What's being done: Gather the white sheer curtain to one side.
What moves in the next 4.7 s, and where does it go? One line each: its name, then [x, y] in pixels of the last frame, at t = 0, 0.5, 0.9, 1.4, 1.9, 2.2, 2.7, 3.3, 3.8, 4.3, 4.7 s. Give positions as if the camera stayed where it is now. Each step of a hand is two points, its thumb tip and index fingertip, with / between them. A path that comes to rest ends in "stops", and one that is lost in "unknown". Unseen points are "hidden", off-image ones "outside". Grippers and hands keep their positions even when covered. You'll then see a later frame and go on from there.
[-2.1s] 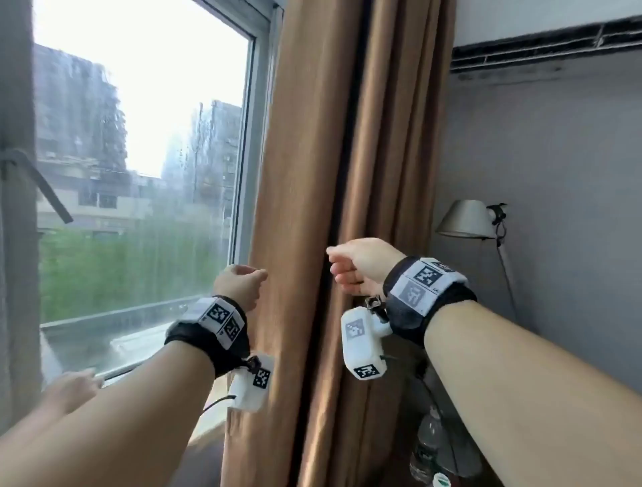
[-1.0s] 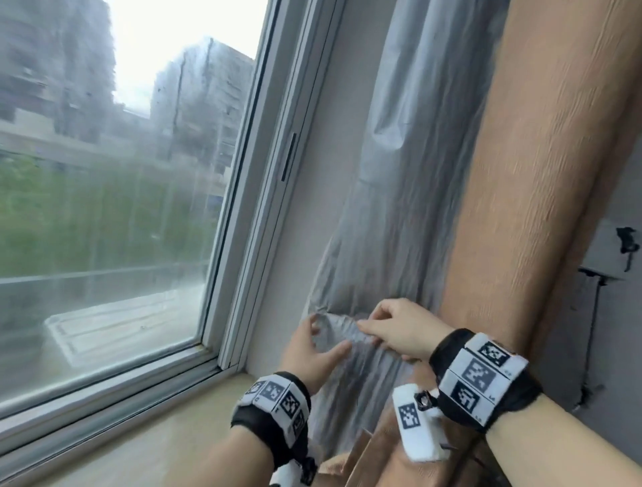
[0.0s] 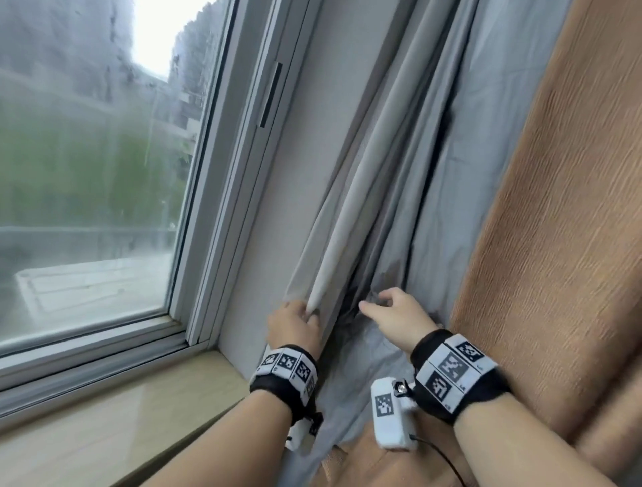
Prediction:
white sheer curtain: [341, 226] [381, 251] [412, 252] [404, 257] [404, 255] [403, 261] [412, 260] [410, 260] [415, 267] stops
brown curtain with grey lining: [542, 221] [562, 239] [583, 235] [600, 232] [611, 231] [610, 238] [606, 235] [601, 235] [599, 242] [592, 247] [587, 246]
left hand: [316, 311]/[310, 316] [367, 352]/[367, 343] [375, 343]/[361, 364] [429, 370]/[433, 361] [349, 308]/[339, 295] [387, 323]/[389, 331] [354, 301]/[355, 309] [412, 349]/[417, 346] [350, 303]/[345, 311] [454, 358]/[467, 344] [372, 315]/[341, 298]
right hand: [360, 300]/[376, 294] [400, 307]/[395, 326] [428, 321]/[425, 341] [434, 328]/[425, 349] [436, 332]/[430, 351] [443, 329]/[437, 351] [447, 327]/[443, 351] [443, 323]/[440, 340] [444, 325]/[443, 338] [443, 314]/[434, 330] [448, 324]/[444, 333]

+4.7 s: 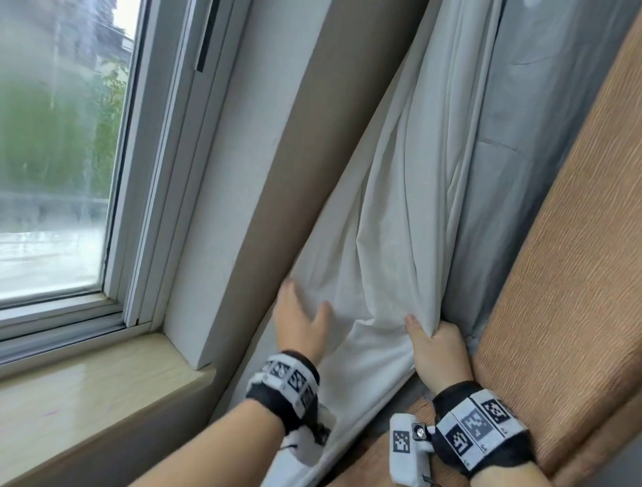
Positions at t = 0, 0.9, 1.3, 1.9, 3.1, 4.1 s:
white sheer curtain: [376, 251] [378, 247] [384, 252] [387, 251] [388, 263] [397, 308]
brown curtain with grey lining: [562, 231] [564, 226] [585, 231] [582, 229] [583, 243] [590, 324]
left hand: [327, 301]/[296, 281] [389, 346]/[401, 330] [307, 295]/[305, 302] [397, 363]/[420, 355] [385, 374]/[388, 375] [438, 454]/[435, 455]
right hand: [407, 313]/[402, 323] [403, 312]/[401, 327] [413, 321]/[410, 333] [390, 314]/[391, 325] [367, 341]/[367, 341] [489, 461]/[450, 452]

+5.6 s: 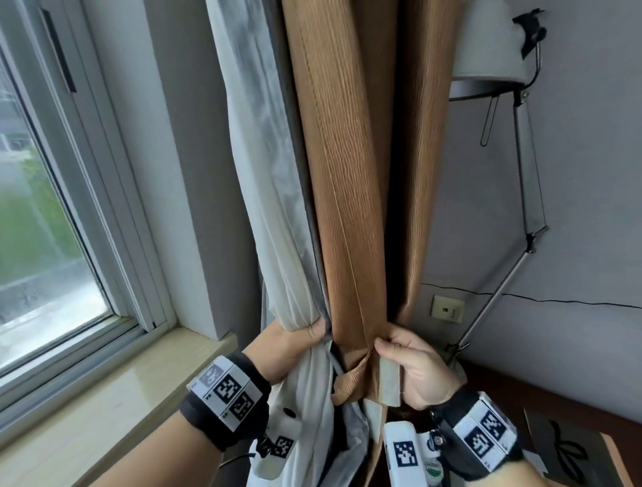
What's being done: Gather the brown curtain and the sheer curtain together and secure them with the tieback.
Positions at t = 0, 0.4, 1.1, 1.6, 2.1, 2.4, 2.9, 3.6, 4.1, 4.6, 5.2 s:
white sheer curtain: [283, 251] [264, 256] [268, 265] [278, 266] [249, 260] [222, 262] [231, 283] [229, 296] [238, 300] [218, 297] [211, 308]
brown curtain with grey lining: [361, 201] [383, 205] [341, 207] [351, 214] [326, 217] [311, 219] [314, 208] [309, 200] [304, 204] [305, 212] [302, 214]
brown fabric tieback: [353, 384] [408, 452] [326, 437] [323, 434] [331, 404] [318, 411] [300, 430] [273, 446] [279, 453] [273, 451] [267, 472]
left hand: [335, 325]/[345, 313] [307, 313]/[323, 320] [338, 346]/[341, 317] [333, 317]/[327, 300] [298, 301]/[285, 279] [272, 293]/[253, 278] [286, 323]/[276, 303] [282, 334]/[284, 309] [302, 343]/[305, 342] [271, 329]/[270, 306] [269, 348]/[267, 321]
right hand: [375, 353]/[349, 329] [408, 336]/[383, 321] [344, 349]/[328, 339] [309, 386]/[318, 351] [325, 451]/[370, 462] outside [346, 308]/[367, 289] [293, 338]/[281, 331] [296, 328]/[282, 347] [277, 325]/[286, 368] [352, 293]/[356, 280]

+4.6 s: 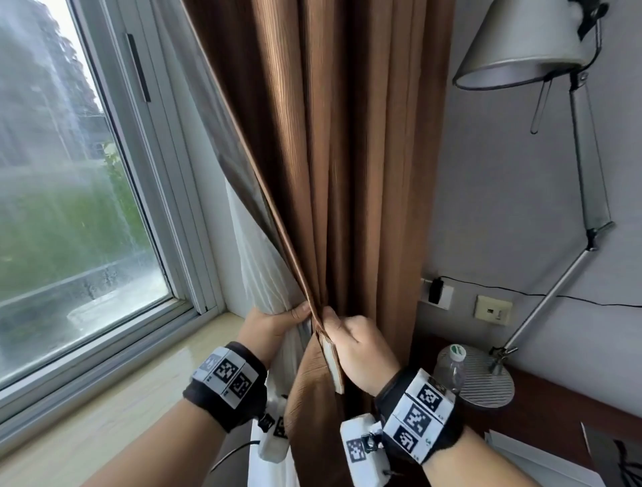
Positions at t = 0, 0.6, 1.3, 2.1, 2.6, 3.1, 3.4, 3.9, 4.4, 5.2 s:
white sheer curtain: [266, 278] [260, 287] [235, 294] [250, 294] [246, 292] [241, 298] [251, 299] [246, 300] [242, 298] [244, 292]
brown curtain with grey lining: [346, 201] [342, 204] [318, 201] [330, 201] [327, 203] [321, 195] [326, 198] [325, 203] [321, 201] [319, 190]
brown fabric tieback: [314, 417] [309, 431] [278, 431] [296, 431] [292, 426] [280, 432] [285, 431] [283, 430] [281, 432] [277, 412]
left hand: [312, 310]/[311, 290] [311, 326]/[308, 303] [289, 343]/[292, 306] [307, 326]/[302, 294] [297, 323]/[293, 292] [293, 335]/[296, 300] [301, 334]/[304, 301] [295, 329]/[300, 298] [298, 331]/[298, 299] [296, 314]/[298, 289]
right hand: [318, 304]/[326, 346] [390, 282]/[394, 269] [352, 292]/[346, 303] [310, 313]/[295, 341] [337, 324]/[358, 294] [337, 319]/[326, 322] [303, 333]/[298, 351] [337, 330]/[317, 334] [356, 293]/[366, 292] [324, 292]/[284, 306]

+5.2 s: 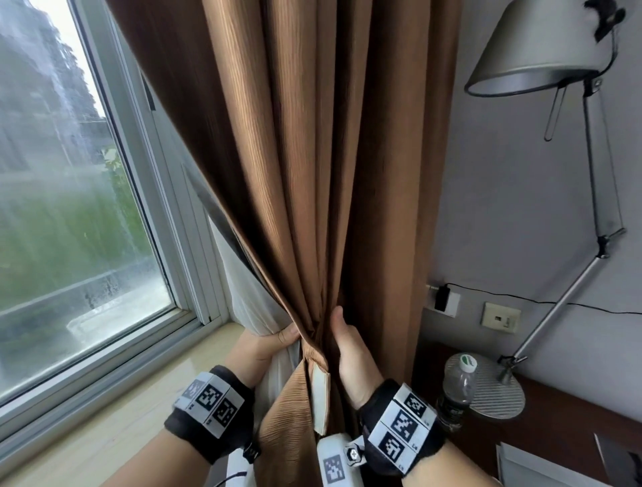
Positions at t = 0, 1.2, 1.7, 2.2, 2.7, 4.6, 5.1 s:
white sheer curtain: [253, 306] [260, 300] [266, 305] [274, 308] [259, 309] [280, 304] [253, 318]
brown curtain with grey lining: [329, 201] [337, 203] [336, 204] [345, 203] [329, 213] [329, 208] [313, 218]
brown fabric tieback: [289, 434] [294, 428] [296, 434] [309, 440] [292, 441] [314, 419] [284, 440]
left hand: [306, 330]/[307, 302] [313, 325]/[309, 299] [313, 333]/[320, 308] [324, 345]/[324, 306] [310, 341]/[314, 308] [327, 338]/[334, 307] [315, 332]/[302, 331]
right hand: [335, 306]/[294, 321] [312, 325]/[306, 333] [339, 307]/[326, 349] [399, 291]/[396, 287] [343, 322]/[329, 316] [343, 318]/[321, 326] [385, 293]/[405, 284]

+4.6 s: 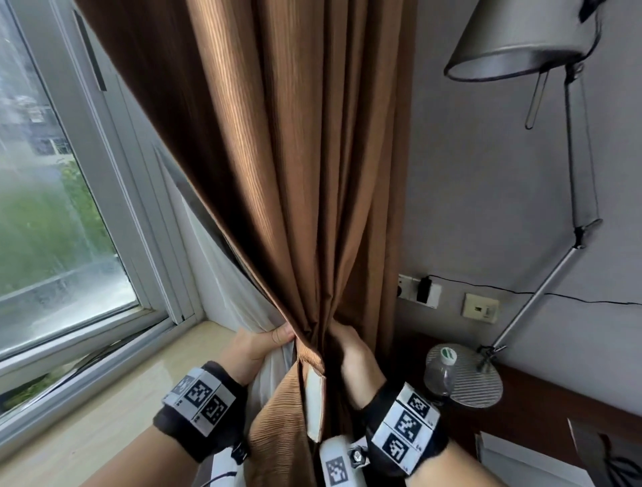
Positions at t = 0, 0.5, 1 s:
white sheer curtain: [246, 306] [219, 320] [213, 328]
brown curtain with grey lining: [301, 201] [284, 211] [276, 206]
brown fabric tieback: [281, 432] [253, 452] [246, 462]
left hand: [296, 344]/[306, 307] [288, 333]/[272, 333] [265, 356]/[259, 369]
right hand: [317, 317]/[294, 327] [363, 289]/[385, 279] [358, 279]/[356, 283]

